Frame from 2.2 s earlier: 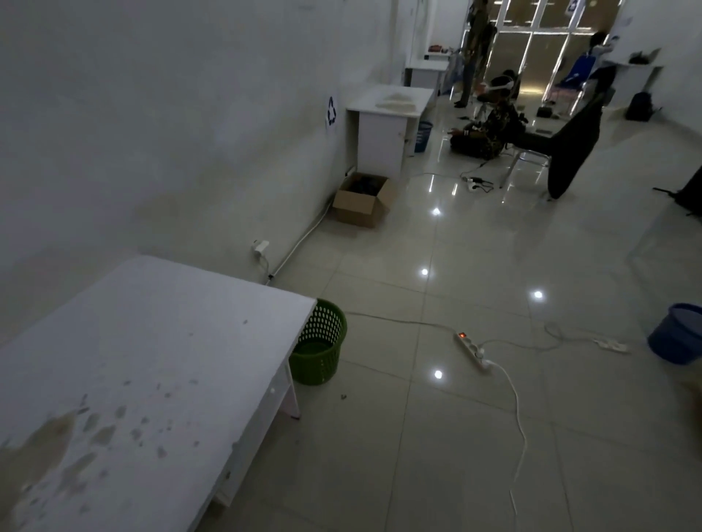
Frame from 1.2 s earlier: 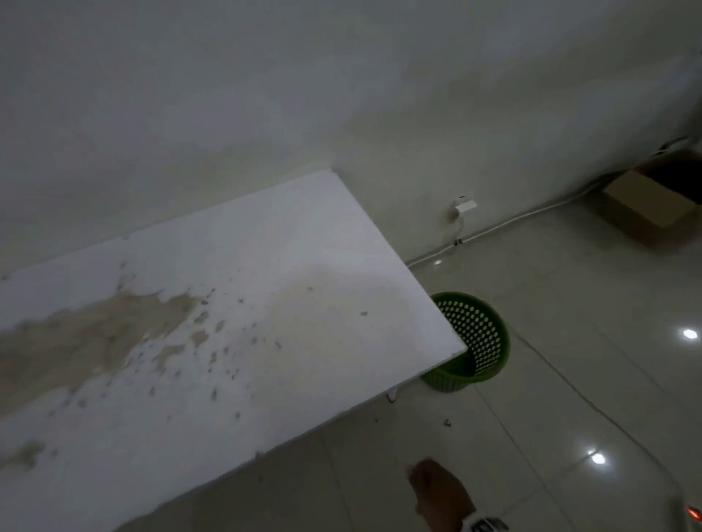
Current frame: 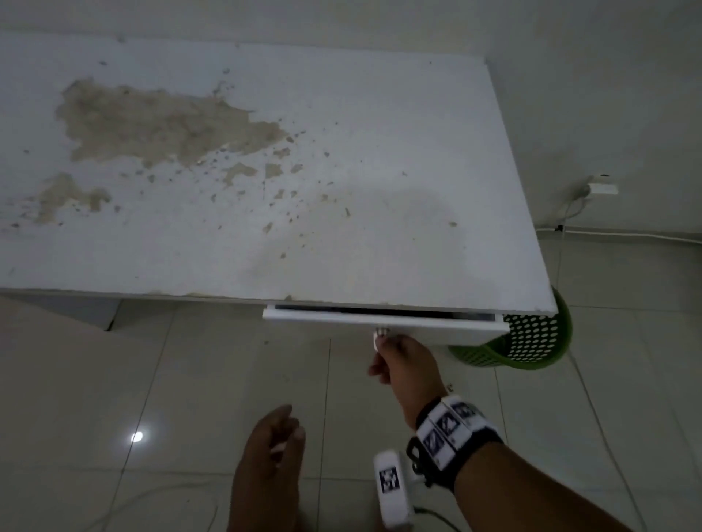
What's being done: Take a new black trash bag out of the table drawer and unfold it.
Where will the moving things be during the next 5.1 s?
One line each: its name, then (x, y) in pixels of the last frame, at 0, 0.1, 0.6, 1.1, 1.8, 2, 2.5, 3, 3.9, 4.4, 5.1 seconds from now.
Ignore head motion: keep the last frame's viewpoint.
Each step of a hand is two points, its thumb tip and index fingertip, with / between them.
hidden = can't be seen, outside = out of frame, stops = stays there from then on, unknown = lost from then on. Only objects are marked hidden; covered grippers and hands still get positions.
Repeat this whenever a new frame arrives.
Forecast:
white table drawer: (384, 321) (384, 334) (381, 367) (378, 366) (383, 316) (385, 310) hidden hidden (369, 315) stops
new black trash bag: hidden (406, 338) (406, 338) (432, 355) (215, 338) (212, 327) (463, 393) hidden hidden hidden hidden
left hand: (304, 430)/(295, 410) (300, 410)/(286, 379) (387, 350)/(341, 324) (386, 358)/(374, 368) (241, 384)/(215, 344) (241, 366)/(227, 330) (362, 374)/(342, 320) (525, 290)/(550, 259) outside outside outside
right hand: (379, 338)/(375, 358) (380, 364)/(377, 380) (381, 407)/(375, 422) (383, 408)/(379, 421) (383, 326)/(376, 346) (384, 314)/(378, 322) (445, 348)/(424, 332) (635, 458)/(582, 385) outside outside outside

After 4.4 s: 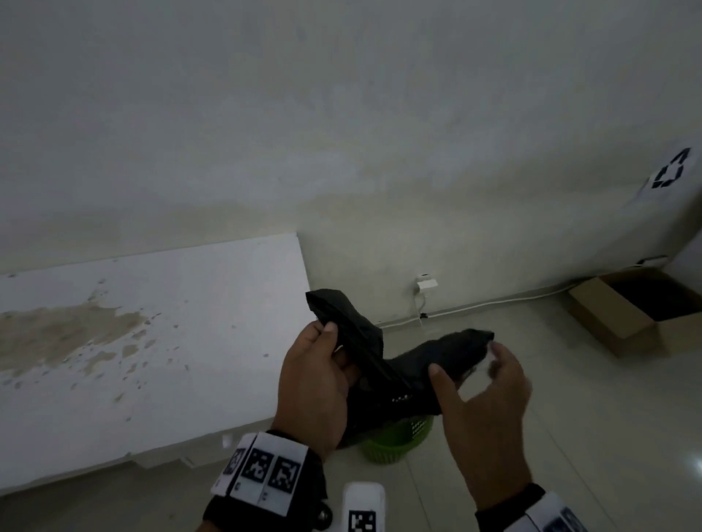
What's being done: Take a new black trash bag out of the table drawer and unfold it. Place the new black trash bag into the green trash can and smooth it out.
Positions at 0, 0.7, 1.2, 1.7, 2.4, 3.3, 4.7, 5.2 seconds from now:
new black trash bag: (389, 373) (468, 351) (451, 307) (433, 261) (442, 300) (408, 401) (397, 414) (403, 420)
left hand: (334, 326)/(355, 322) (397, 270)/(410, 267) (424, 242)/(425, 254) (379, 239)/(398, 242) (388, 290)/(376, 282) (367, 392)/(372, 391) (357, 383)/(349, 399) (363, 415)/(360, 430)
right hand: (435, 368)/(487, 345) (489, 316)/(491, 315) (453, 275)/(461, 284) (458, 227)/(457, 234) (492, 255)/(489, 251) (443, 376)/(433, 371) (395, 369)/(408, 376) (424, 395)/(428, 389)

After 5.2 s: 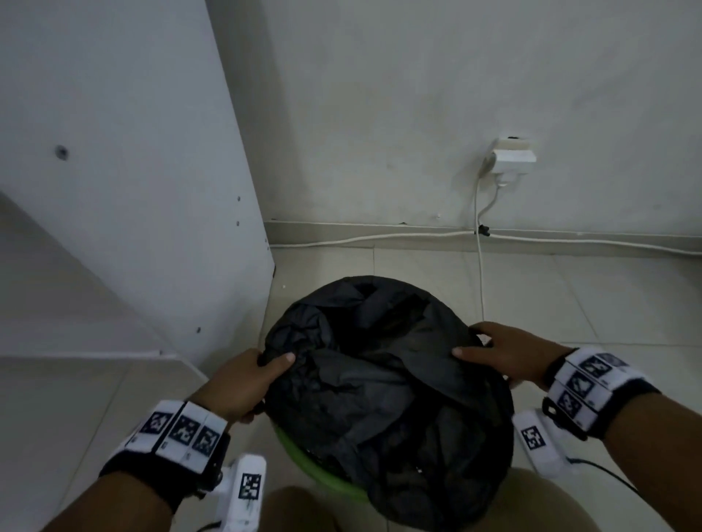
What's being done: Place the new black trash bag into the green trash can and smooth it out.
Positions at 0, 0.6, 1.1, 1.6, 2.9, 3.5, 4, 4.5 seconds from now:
new black trash bag: (386, 389) (381, 350) (379, 351) (382, 340) (377, 333) (371, 330) (372, 326) (376, 323)
left hand: (297, 352)/(284, 381) (303, 354)/(295, 358) (291, 374)/(294, 364) (273, 368)/(286, 350) (354, 381)/(335, 356) (337, 390)/(335, 353) (358, 403)/(324, 369) (345, 385)/(345, 397)
right hand: (450, 349)/(464, 341) (464, 367)/(457, 371) (490, 383)/(478, 388) (495, 381)/(496, 373) (401, 387)/(409, 371) (401, 374)/(406, 365) (389, 396)/(409, 377) (397, 398)/(395, 417)

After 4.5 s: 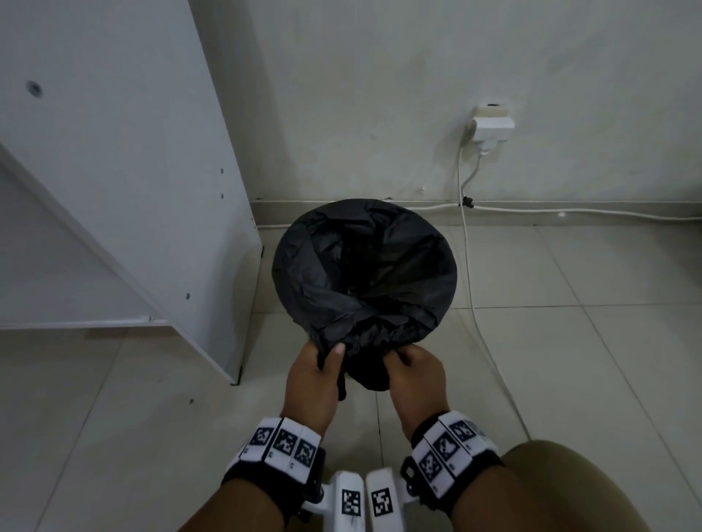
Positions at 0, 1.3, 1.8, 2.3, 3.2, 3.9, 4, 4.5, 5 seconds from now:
new black trash bag: (364, 282) (361, 277) (355, 277) (354, 275) (352, 282) (354, 268) stops
left hand: (337, 341)/(337, 354) (356, 358)/(366, 359) (363, 356)/(363, 361) (356, 355)/(357, 351) (324, 358)/(330, 353) (344, 352)/(354, 345) (350, 350)/(351, 340) (346, 341)/(346, 345) (337, 339)/(340, 341)
right hand: (387, 353)/(386, 371) (354, 362)/(352, 358) (353, 378)/(355, 371) (368, 364)/(368, 365) (388, 360)/(386, 357) (343, 337)/(335, 348) (342, 340)/(335, 352) (351, 338)/(345, 349) (364, 336)/(365, 348)

